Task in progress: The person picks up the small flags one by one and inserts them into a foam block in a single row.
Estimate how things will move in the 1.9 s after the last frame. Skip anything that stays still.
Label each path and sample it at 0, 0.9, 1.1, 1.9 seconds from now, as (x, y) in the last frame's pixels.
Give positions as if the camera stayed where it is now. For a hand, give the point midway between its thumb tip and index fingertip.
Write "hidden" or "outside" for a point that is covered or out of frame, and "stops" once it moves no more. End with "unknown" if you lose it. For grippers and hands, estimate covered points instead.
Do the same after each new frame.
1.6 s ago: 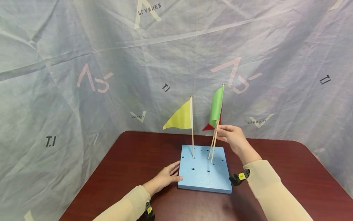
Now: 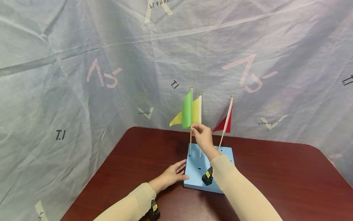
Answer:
green flag on a wooden stick: (190, 117) (183, 123) (179, 123) (180, 123)
right hand: (192, 128) (187, 133) stops

